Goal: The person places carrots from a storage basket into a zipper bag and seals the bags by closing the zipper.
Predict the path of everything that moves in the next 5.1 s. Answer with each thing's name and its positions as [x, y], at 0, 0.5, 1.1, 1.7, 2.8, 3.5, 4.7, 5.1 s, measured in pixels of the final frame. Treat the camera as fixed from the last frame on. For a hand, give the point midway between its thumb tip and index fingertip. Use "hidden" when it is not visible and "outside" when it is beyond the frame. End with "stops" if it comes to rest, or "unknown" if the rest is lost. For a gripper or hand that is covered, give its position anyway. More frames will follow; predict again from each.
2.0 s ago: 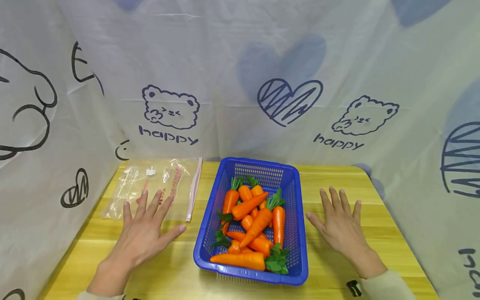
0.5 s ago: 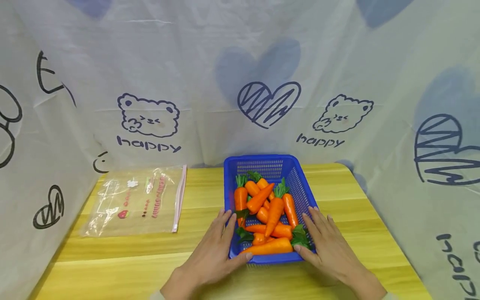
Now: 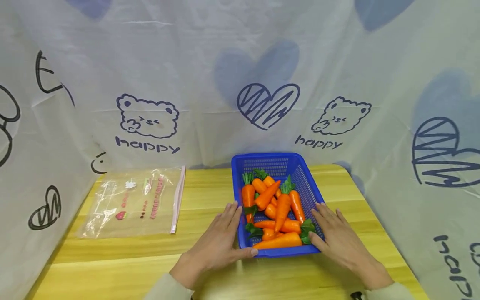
blue plastic basket: [280, 203] [293, 198] [317, 196] [322, 194] [336, 191] [345, 190] stops
clear zipper bag: [136, 203] [136, 203] [136, 203] [136, 203] [136, 203] [136, 203] [150, 208] [169, 221]
left hand: [247, 223] [261, 218] [284, 212] [286, 212] [283, 207] [209, 201] [174, 220] [186, 240]
right hand: [305, 217] [293, 215] [320, 210] [309, 208] [302, 209] [312, 205] [307, 205] [300, 198]

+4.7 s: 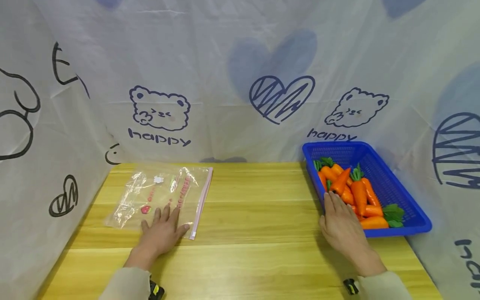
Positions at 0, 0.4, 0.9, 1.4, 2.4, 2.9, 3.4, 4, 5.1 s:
clear zipper bag: [162, 200] [181, 214] [186, 226] [185, 225] [201, 217] [240, 198] [233, 205] [233, 205] [229, 208]
left hand: [185, 212] [196, 232] [200, 245] [221, 230] [229, 201] [223, 185] [193, 193] [198, 184] [191, 202]
right hand: [319, 201] [311, 195] [307, 195] [268, 208] [247, 206] [269, 174] [268, 167] [267, 172] [252, 191]

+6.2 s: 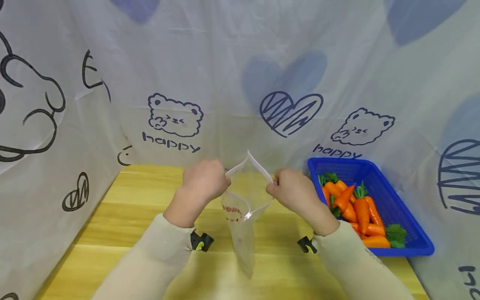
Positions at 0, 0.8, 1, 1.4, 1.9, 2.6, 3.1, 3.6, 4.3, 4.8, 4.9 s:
clear zipper bag: [245, 210] [255, 207] [255, 207] [254, 210] [252, 210] [254, 209] [255, 207] [255, 207] [257, 209] stops
toy carrot with spiky green stem: [362, 212] [362, 212] [362, 212] [362, 212] [362, 212] [362, 212] [362, 212] [362, 212] [363, 210] [361, 203] [359, 203]
left hand: [222, 181] [230, 176] [230, 177] [228, 182] [219, 192] [229, 181] [229, 183] [229, 185] [231, 186] stops
right hand: [273, 186] [277, 179] [278, 179] [277, 182] [280, 184] [281, 181] [322, 183] [356, 193] [357, 210] stops

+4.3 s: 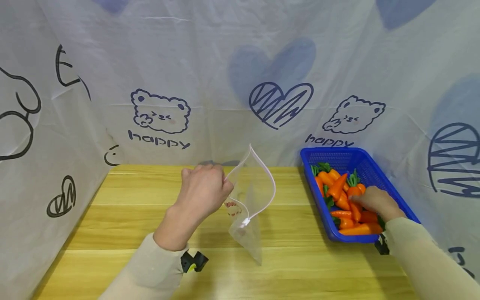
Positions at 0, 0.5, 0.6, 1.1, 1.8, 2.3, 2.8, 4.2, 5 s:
clear zipper bag: [248, 206] [248, 208] [249, 208] [245, 209] [245, 210] [245, 210] [243, 210] [249, 209] [265, 212]
toy carrot with spiky green stem: [355, 200] [353, 194] [351, 193] [349, 198] [349, 199] [349, 199] [348, 199] [310, 181] [281, 197]
left hand: [221, 184] [221, 187] [220, 187] [217, 189] [218, 189] [219, 190] [217, 190] [222, 189] [242, 194]
right hand: [350, 200] [351, 197] [350, 198] [347, 196] [344, 196] [344, 196] [345, 195] [307, 180] [281, 196]

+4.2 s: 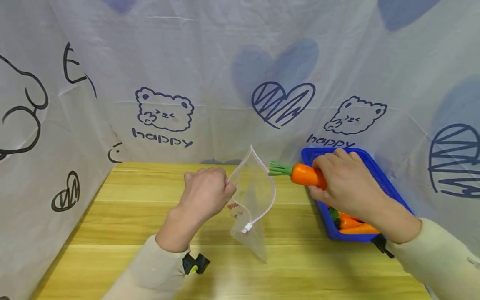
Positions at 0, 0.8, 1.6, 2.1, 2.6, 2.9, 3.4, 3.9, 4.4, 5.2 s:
clear zipper bag: [251, 206] [266, 209] [256, 202] [252, 200] [249, 202] [246, 222] [240, 227] [244, 205] [247, 207] [249, 205]
toy carrot with spiky green stem: [311, 177] [283, 192] [267, 196] [264, 194] [254, 207] [249, 213] [224, 210] [247, 193] [249, 225] [245, 225]
left hand: [224, 187] [244, 192] [256, 202] [259, 196] [265, 201] [250, 193] [230, 185] [217, 184] [220, 183] [223, 180]
right hand: [308, 178] [282, 193] [258, 189] [264, 192] unknown

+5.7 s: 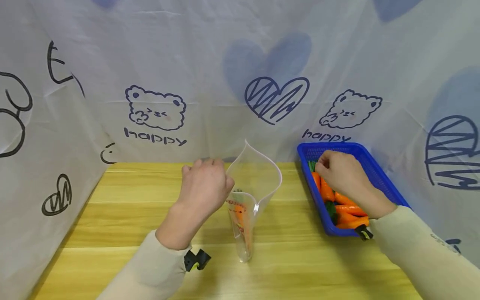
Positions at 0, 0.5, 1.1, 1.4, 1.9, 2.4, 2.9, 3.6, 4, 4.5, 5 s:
toy carrot with leafy green top: [354, 210] [354, 210] [352, 209] [350, 208] [351, 206] [351, 195] [350, 197] [341, 187] [338, 194] [339, 190] [335, 179]
right hand: [314, 168] [336, 185] [346, 205] [347, 205] [345, 197] [348, 184] [350, 185] [340, 192] [336, 194] [338, 188] [336, 184]

